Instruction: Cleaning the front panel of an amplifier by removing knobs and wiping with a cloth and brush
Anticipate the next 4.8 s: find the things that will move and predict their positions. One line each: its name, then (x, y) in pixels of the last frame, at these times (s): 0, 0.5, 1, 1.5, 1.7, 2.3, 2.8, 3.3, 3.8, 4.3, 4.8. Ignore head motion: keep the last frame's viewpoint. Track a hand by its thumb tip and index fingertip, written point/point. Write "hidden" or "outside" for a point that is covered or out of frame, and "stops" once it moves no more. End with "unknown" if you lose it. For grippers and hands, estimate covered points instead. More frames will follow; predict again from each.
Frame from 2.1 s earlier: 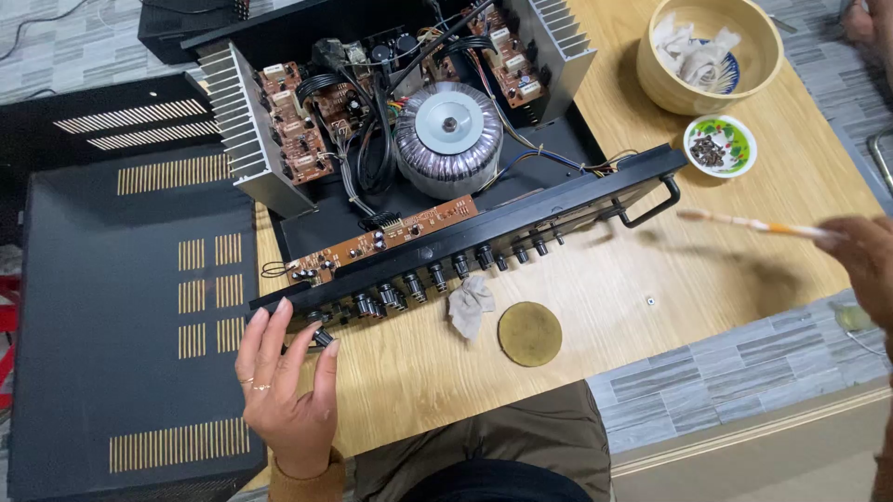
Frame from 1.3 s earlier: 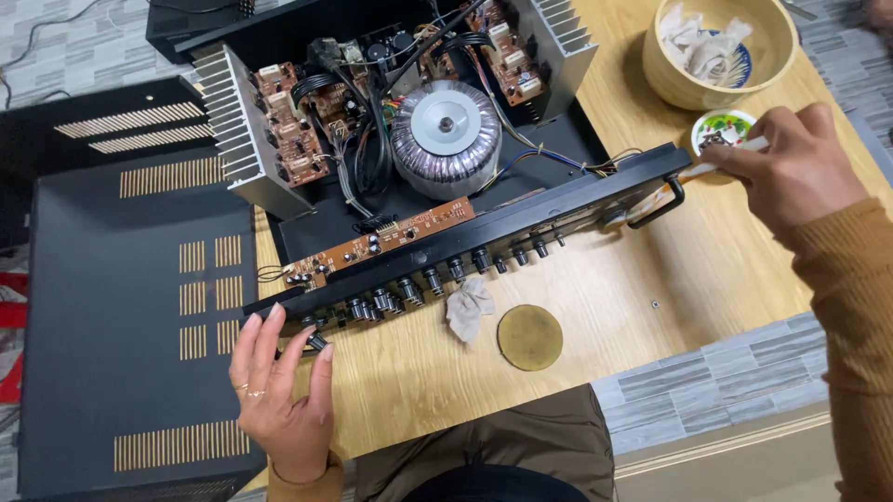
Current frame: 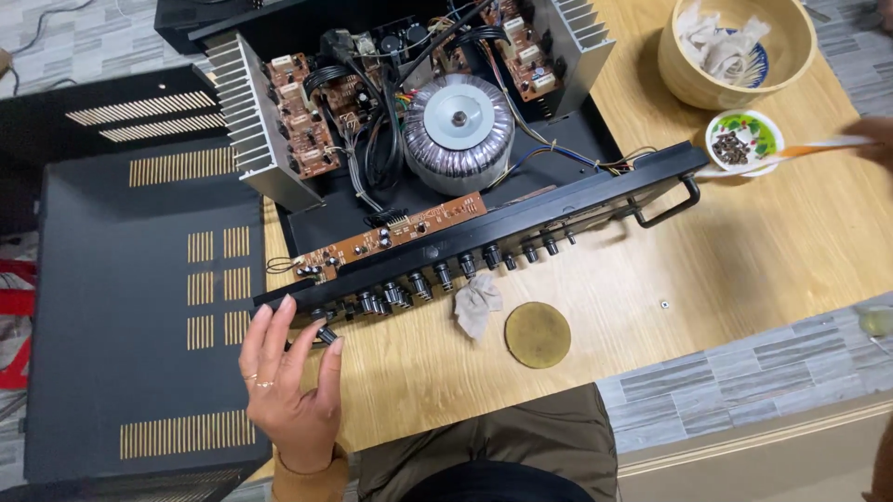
white and orange toothbrush: (788, 153) (698, 196) (703, 187) (700, 184) (705, 181) (719, 200) (700, 192) (710, 200) (708, 207) (724, 212) (729, 217)
small black knob: (325, 335) (328, 328) (327, 333) (330, 333) (330, 334) (327, 334) (328, 336) (327, 347) (327, 361) (329, 371) (328, 333)
left hand: (337, 334)/(320, 321) (340, 328)/(322, 317) (337, 334)/(324, 320) (338, 333)/(325, 321) (337, 333)/(324, 322) (337, 336)/(324, 322) (343, 342)/(325, 328) (342, 350)/(319, 336) (337, 362)/(319, 352) (340, 377)/(331, 364) (340, 338)/(322, 328)
right hand: (841, 144)/(834, 133) (741, 202)/(735, 178) (752, 181)/(750, 163) (746, 171)/(740, 149) (753, 165)/(750, 147) (756, 205)/(759, 185) (735, 196)/(735, 173) (738, 215)/(737, 199) (741, 227)/(744, 205) (768, 225)/(755, 198) (759, 227)/(740, 209)

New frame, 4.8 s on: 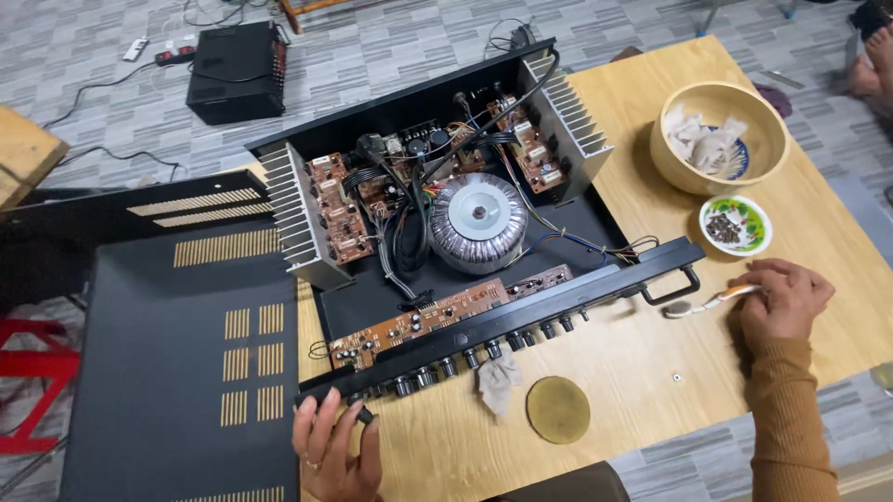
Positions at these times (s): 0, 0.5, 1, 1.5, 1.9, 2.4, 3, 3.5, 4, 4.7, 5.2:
white and orange toothbrush: (728, 294) (725, 285) (735, 276) stops
small black knob: (364, 414) (360, 422) (356, 426) (362, 405) (363, 401) (406, 454) (532, 451) (552, 458) (560, 443) (512, 438) (426, 445)
black amplifier front panel: (502, 322) (502, 322) (502, 322) (510, 319) (518, 313) (513, 319) stops
left hand: (375, 419)/(359, 409) (372, 428)/(353, 416) (369, 430)/(351, 418) (375, 410)/(363, 396) (371, 406)/(363, 389) (420, 456)/(395, 439) (535, 457)/(534, 439) (569, 470)/(558, 442) (581, 446)/(570, 428) (527, 441)/(518, 419) (446, 451)/(426, 430)
right hand: (757, 300)/(738, 283) (757, 299)/(735, 275) (746, 299)/(738, 284) (694, 288)/(669, 280) (692, 278)/(666, 290) (700, 331)/(694, 324) (532, 458)/(525, 437) (550, 461)/(552, 443) (565, 457)/(550, 433) (562, 456)/(548, 427) (508, 391)/(497, 379)

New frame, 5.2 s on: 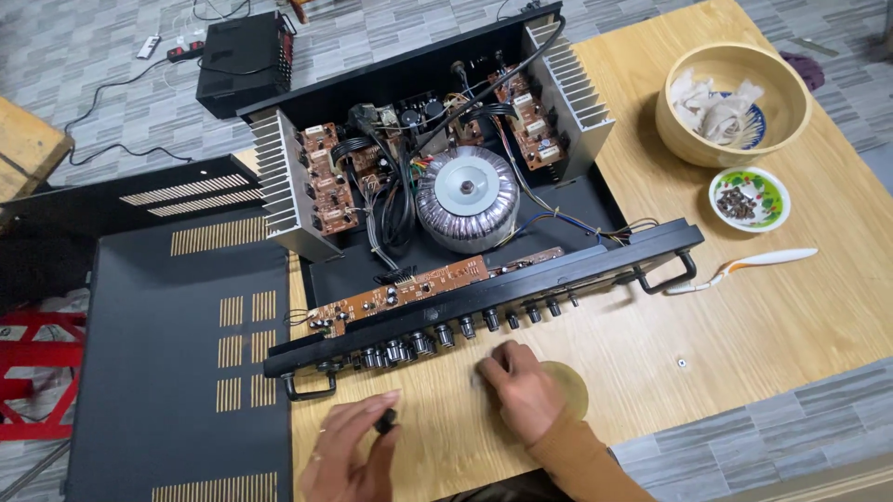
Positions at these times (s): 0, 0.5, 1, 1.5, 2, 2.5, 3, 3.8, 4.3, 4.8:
crumpled grey cloth: (488, 371) (562, 306) (582, 315) (594, 327) (605, 363) (584, 371) stops
small black knob: (385, 420) (312, 406) (304, 428) (339, 430) (492, 436) (504, 416) (518, 432) (531, 429) (595, 331) (576, 310)
left hand: (406, 427)/(385, 404) (326, 407)/(307, 394) (317, 433)/(298, 415) (352, 434)/(338, 415) (499, 445)/(490, 426) (508, 424)/(502, 409) (521, 437)/(514, 419) (537, 433)/(528, 412) (465, 399)/(452, 393) (467, 348)/(453, 321)
right hand: (492, 376)/(480, 363) (574, 306)/(579, 304) (589, 322)/(600, 318) (606, 341)/(601, 319) (621, 370)/(615, 371) (562, 394)/(551, 376) (527, 433)/(508, 426) (546, 439)/(530, 430) (603, 345)/(599, 341) (580, 319)/(588, 316)

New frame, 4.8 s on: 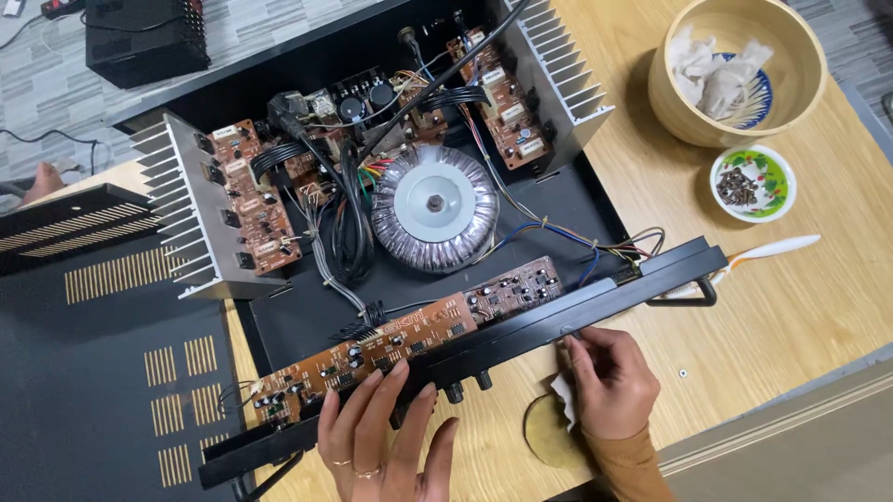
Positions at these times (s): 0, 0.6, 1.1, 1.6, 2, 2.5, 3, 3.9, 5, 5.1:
crumpled grey cloth: (564, 393) (564, 393) (564, 393) (564, 393) (564, 393) (564, 393) (564, 393) (564, 393) (552, 368) (552, 370)
small black knob: (549, 340) (549, 340) (549, 340) hidden hidden hidden hidden hidden (671, 393) (633, 424)
black amplifier front panel: (472, 356) (471, 355) (476, 364) (475, 372) (473, 368) (466, 370) (468, 370) (465, 369) (484, 387) (484, 387)
left hand: (454, 418)/(434, 391) (491, 390)/(476, 343) (489, 408)/(471, 355) (532, 392)/(515, 335) (522, 360)/(530, 313) (522, 364)/(527, 315) (516, 368)/(530, 315) (523, 367)/(527, 313) (558, 437)/(554, 403) (565, 443)/(549, 400)
right hand: (574, 341)/(584, 336) (579, 336)/(585, 347) (590, 342)/(604, 324) (545, 335)/(558, 351) (545, 338)/(553, 352) (553, 341)/(558, 337) (552, 331)/(550, 383) (556, 343)/(558, 344) (669, 387)/(639, 379) (630, 424)/(617, 406)

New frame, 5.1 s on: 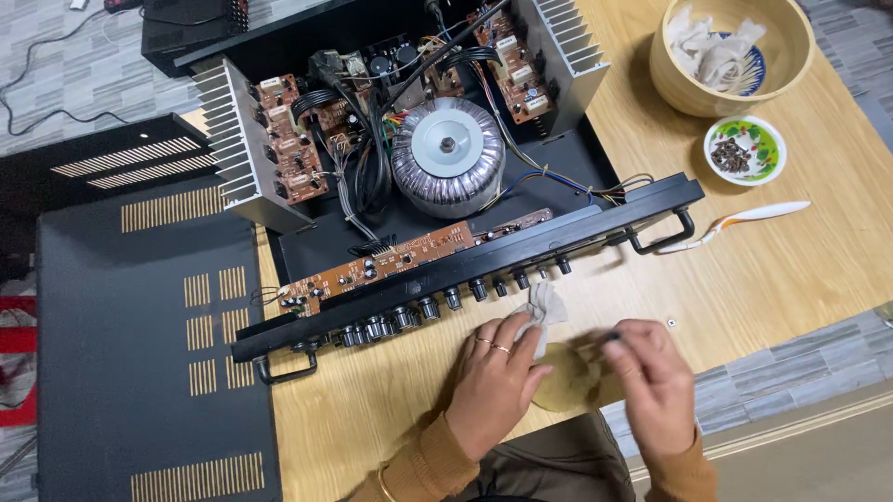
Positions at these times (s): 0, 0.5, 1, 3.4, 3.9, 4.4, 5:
crumpled grey cloth: (544, 307) (518, 317) (518, 317) (518, 317) (518, 317) (518, 317) (534, 318)
round olive pad: (564, 378) (512, 414) (813, 70) (716, 69) stops
small black knob: (611, 339) (532, 409) hidden (466, 392) stops
left hand: (552, 369)/(539, 328) (488, 380)/(482, 344) (467, 397)/(468, 378) stops
right hand: (611, 349)/(601, 335) (529, 417)/(525, 409) (839, 67)/(822, 75) unknown

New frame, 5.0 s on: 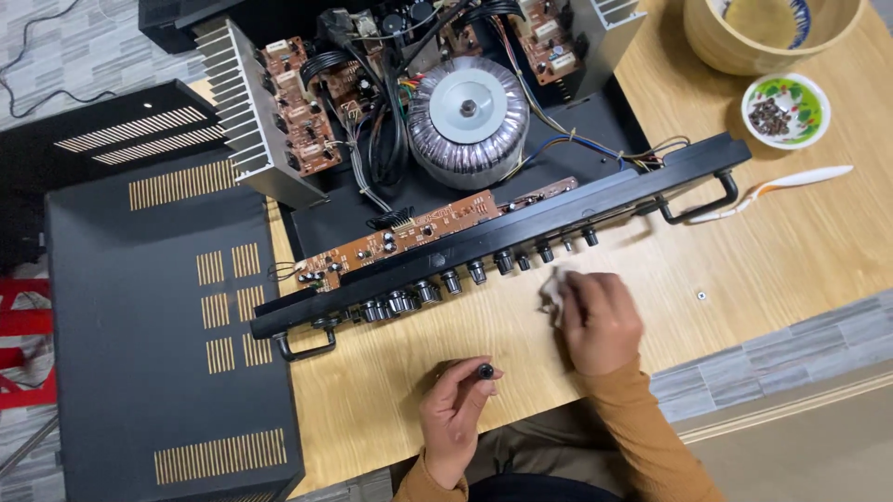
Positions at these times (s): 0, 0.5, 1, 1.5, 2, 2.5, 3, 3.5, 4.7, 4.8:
crumpled grey cloth: (555, 294) (559, 260) (552, 266) (581, 280) (554, 260) (554, 263) (521, 389) (528, 427) (535, 443) (530, 445)
small black knob: (484, 371) (486, 373) (483, 372) (485, 372) (484, 373) (487, 375) (504, 392) hidden hidden hidden
left hand: (488, 381)/(487, 361) (490, 383)/(488, 361) (489, 385)/(487, 362) (491, 383)/(489, 361) (490, 384)/(489, 362) (490, 386)/(489, 363) (501, 398)/(497, 381) (512, 418)/(510, 410) (513, 437)/(489, 439) (509, 428)/(490, 436)
right hand: (567, 287)/(572, 273) (580, 253)/(576, 260) (575, 247)/(574, 253) (604, 276)/(609, 266) (572, 249)/(578, 271) (571, 253)/(564, 275) (521, 390)/(514, 372) (525, 421)/(516, 436) (509, 430)/(505, 437) (509, 429)/(508, 438)

